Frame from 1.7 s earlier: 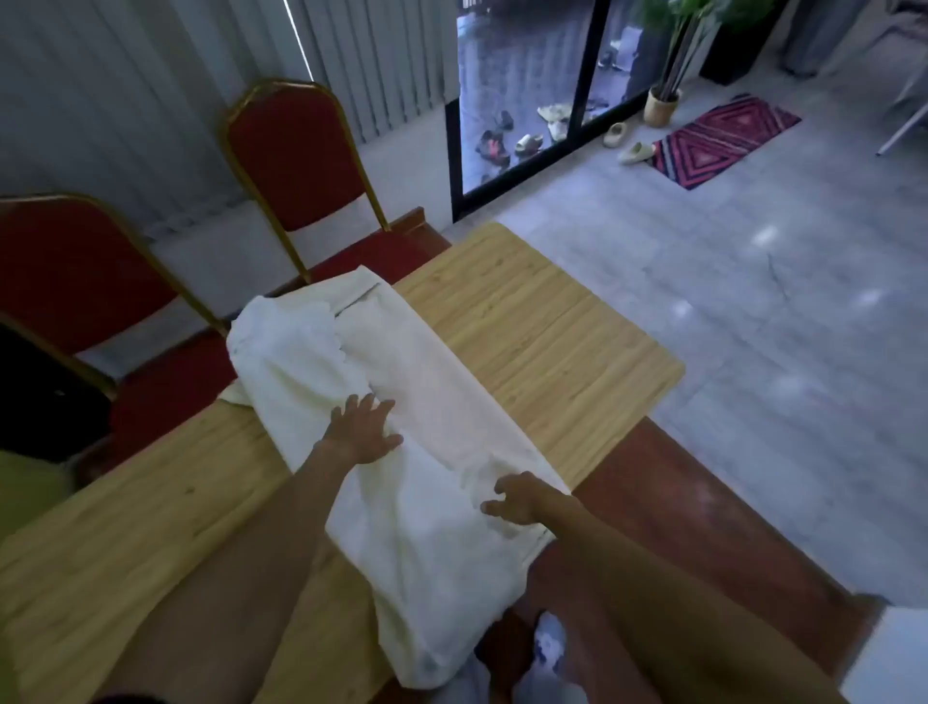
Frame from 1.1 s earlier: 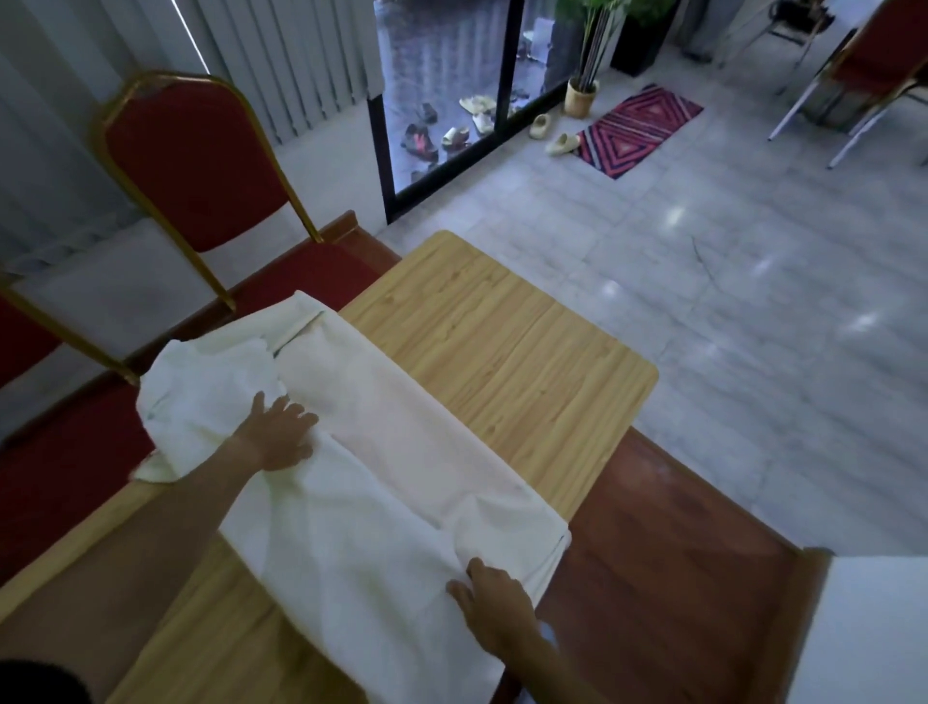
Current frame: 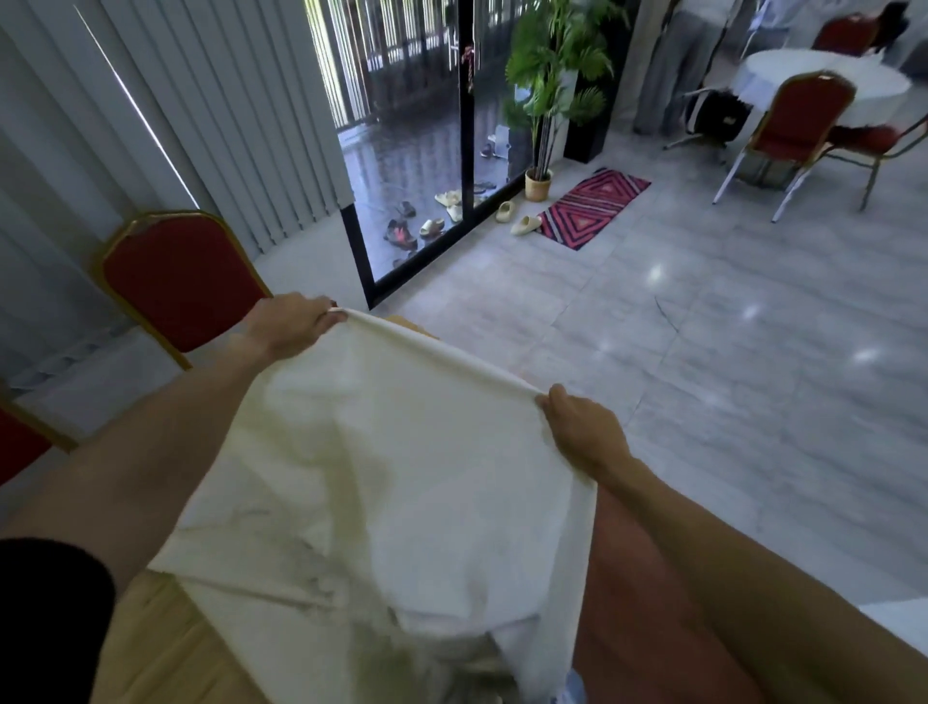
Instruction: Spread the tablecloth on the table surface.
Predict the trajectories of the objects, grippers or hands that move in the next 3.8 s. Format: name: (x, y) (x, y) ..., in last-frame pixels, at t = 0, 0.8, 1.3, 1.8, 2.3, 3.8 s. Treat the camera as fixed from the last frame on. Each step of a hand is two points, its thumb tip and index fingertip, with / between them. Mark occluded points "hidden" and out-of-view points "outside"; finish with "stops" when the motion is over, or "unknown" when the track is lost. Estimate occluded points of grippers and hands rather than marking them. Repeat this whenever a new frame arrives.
white tablecloth: (399, 508) (498, 395) (443, 420) (438, 427) (462, 430) (393, 415)
left hand: (343, 309)/(321, 315) (441, 226)/(414, 235) (461, 327)/(446, 345) (502, 363)/(460, 371) (506, 351)/(464, 369) (431, 345)/(432, 360)
right hand: (542, 397)/(558, 408) (628, 241)/(645, 248) (600, 308)/(606, 313) (564, 316)/(559, 310) (523, 308)/(505, 299) (387, 312)/(383, 319)

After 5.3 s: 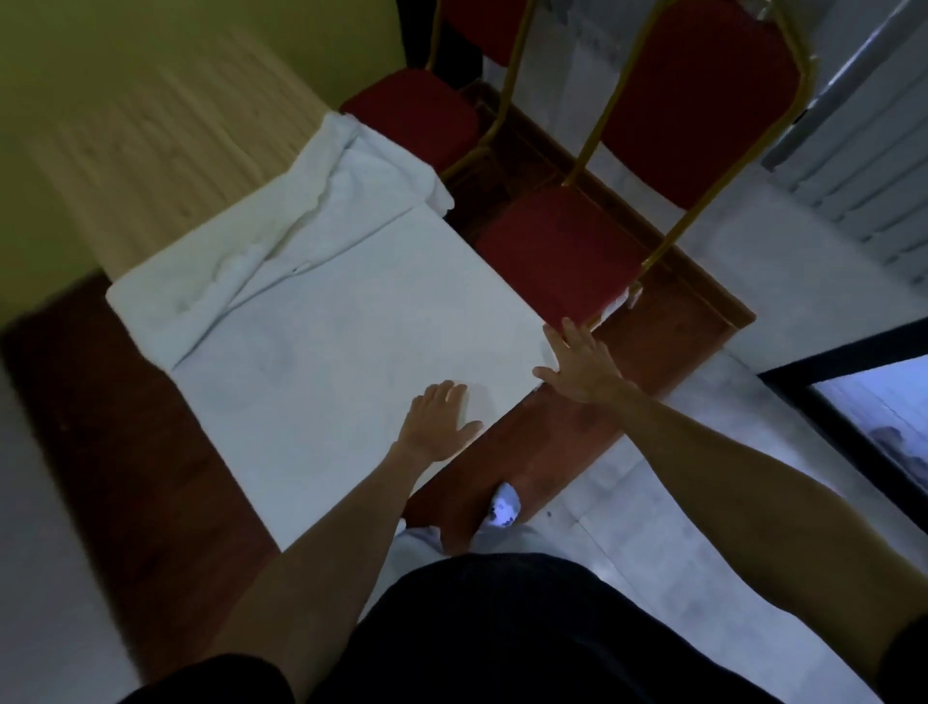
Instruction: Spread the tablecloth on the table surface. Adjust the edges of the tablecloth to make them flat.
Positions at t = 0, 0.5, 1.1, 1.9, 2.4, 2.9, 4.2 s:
white tablecloth: (326, 327) (347, 329) (326, 348) (237, 383) (301, 322) (337, 311) (81, 206)
left hand: (478, 421)/(458, 386) (383, 505)/(350, 474) (287, 552)/(253, 519) (101, 500)/(77, 458) (145, 406)/(132, 377) (170, 348)/(158, 337) outside
right hand: (536, 368)/(550, 326) (411, 446)/(407, 407) (321, 483)/(326, 441) (180, 432)/(205, 385) (194, 331)/(208, 303) (240, 314)/(234, 299) (16, 80)/(31, 85)

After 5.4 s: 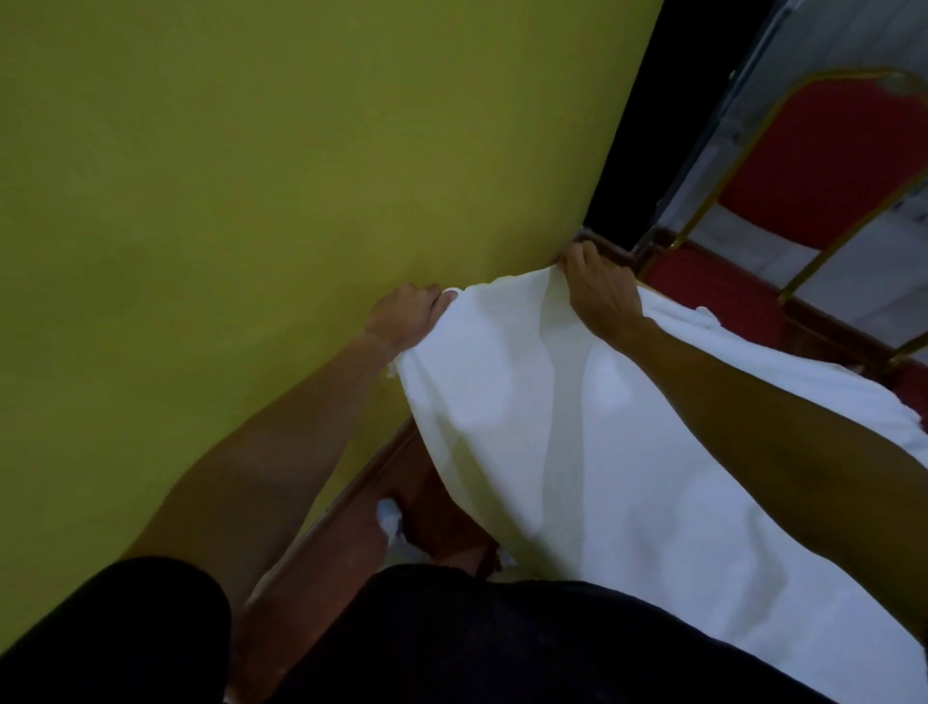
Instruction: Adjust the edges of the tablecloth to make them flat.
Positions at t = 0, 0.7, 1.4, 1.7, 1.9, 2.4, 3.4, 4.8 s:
white tablecloth: (652, 472) (724, 512) (781, 562) (781, 562) (801, 550) (720, 534) (647, 421) (674, 511)
left hand: (450, 290)/(429, 306) (460, 342)/(446, 341) (535, 359)/(537, 344) (588, 371)/(588, 353) (605, 402)/(596, 367) (597, 399)/(592, 389) (511, 301)/(510, 305) (620, 357)/(626, 326)
right hand: (584, 270)/(578, 268) (558, 389)/(575, 401) (628, 397)/(668, 392) (681, 393)/(713, 385) (691, 376)/(718, 370) (681, 316)/(728, 337) (606, 236)/(607, 234) (689, 374)/(735, 374)

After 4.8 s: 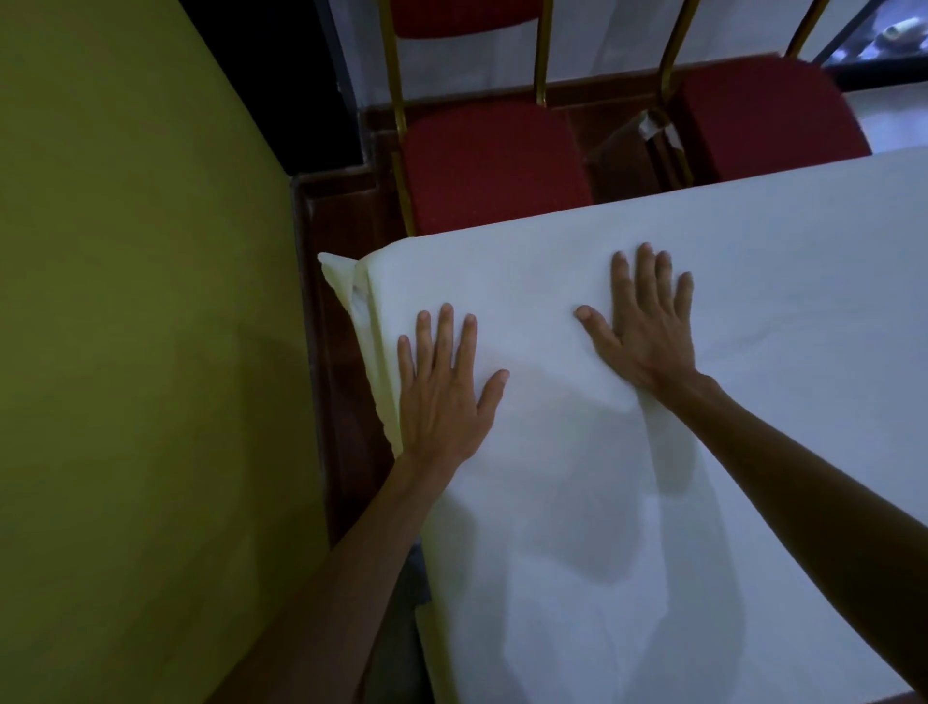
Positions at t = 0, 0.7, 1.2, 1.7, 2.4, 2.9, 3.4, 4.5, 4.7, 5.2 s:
white tablecloth: (682, 450) (620, 403) (601, 385) (593, 382) (641, 408) (663, 430) (703, 431) outside outside (864, 424)
left hand: (499, 370)/(465, 318) (362, 266)/(353, 236) (365, 285)/(362, 289) (268, 317)/(279, 305) (371, 277)/(387, 249) (421, 283)/(411, 247) (508, 436)/(471, 377) outside outside outside/(895, 673)
right hand: (584, 308)/(624, 258) (413, 259)/(428, 208) (390, 244)/(407, 207) (407, 246)/(430, 205) (532, 238)/(577, 196) (569, 265)/(603, 223) (566, 404)/(600, 348) outside outside outside

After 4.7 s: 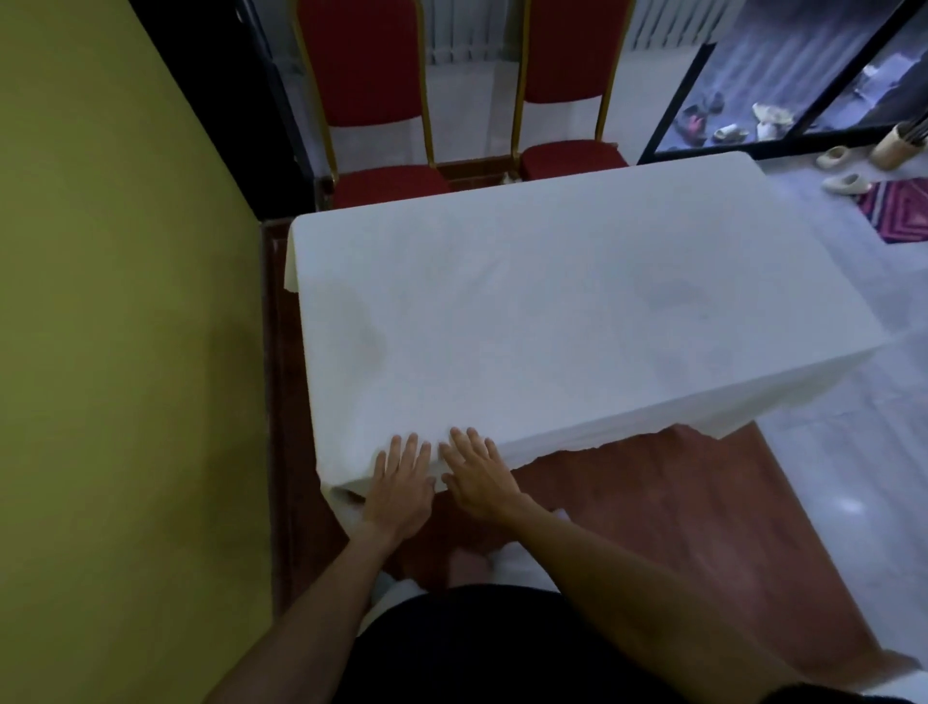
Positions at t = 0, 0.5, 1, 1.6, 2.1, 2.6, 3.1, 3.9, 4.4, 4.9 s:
white tablecloth: (566, 305) (596, 306) (588, 310) (628, 278) (645, 264) (686, 238) (686, 253) (732, 206) (739, 185) (731, 193)
left hand: (428, 481)/(420, 460) (587, 429)/(556, 407) (661, 407)/(632, 390) (772, 360)/(750, 332) (784, 297)/(756, 279) (827, 293)/(785, 290) (859, 312)/(807, 318) (768, 170)/(736, 163) (739, 164)/(719, 153) (734, 162)/(708, 162)
right hand: (448, 472)/(447, 440) (679, 407)/(676, 384) (695, 410)/(681, 377) (805, 347)/(804, 324) (799, 282)/(792, 267) (827, 282)/(797, 265) (851, 288)/(804, 292) (752, 162)/(732, 153) (729, 177)/(715, 178) (719, 178)/(708, 176)

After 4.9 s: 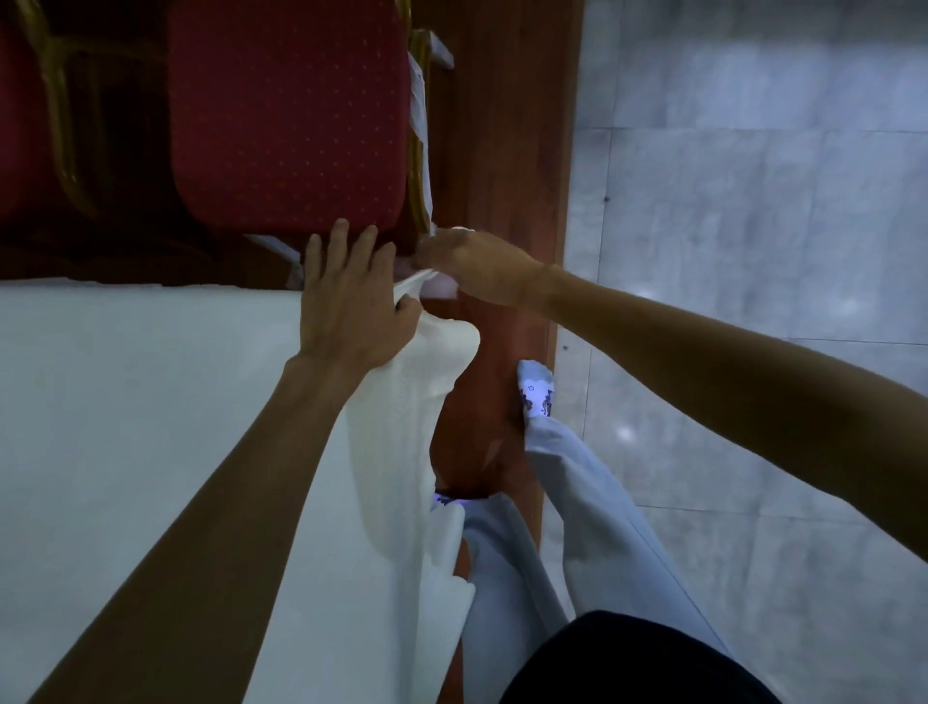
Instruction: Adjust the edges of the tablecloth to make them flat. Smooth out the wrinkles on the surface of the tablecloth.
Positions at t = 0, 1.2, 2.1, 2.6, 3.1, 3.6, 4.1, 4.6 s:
white tablecloth: (181, 486) (185, 473) (197, 448) (201, 443) (230, 442) (202, 442) (202, 445) (187, 446)
left hand: (404, 295)/(380, 252) (422, 296)/(405, 283) (390, 310)/(357, 238) stops
right hand: (446, 271)/(420, 260) (476, 322)/(444, 290) (490, 410)/(499, 382) (418, 345)/(431, 301) (488, 390)/(517, 351) (465, 362)/(463, 321) (399, 329)/(407, 285) (474, 373)/(477, 336)

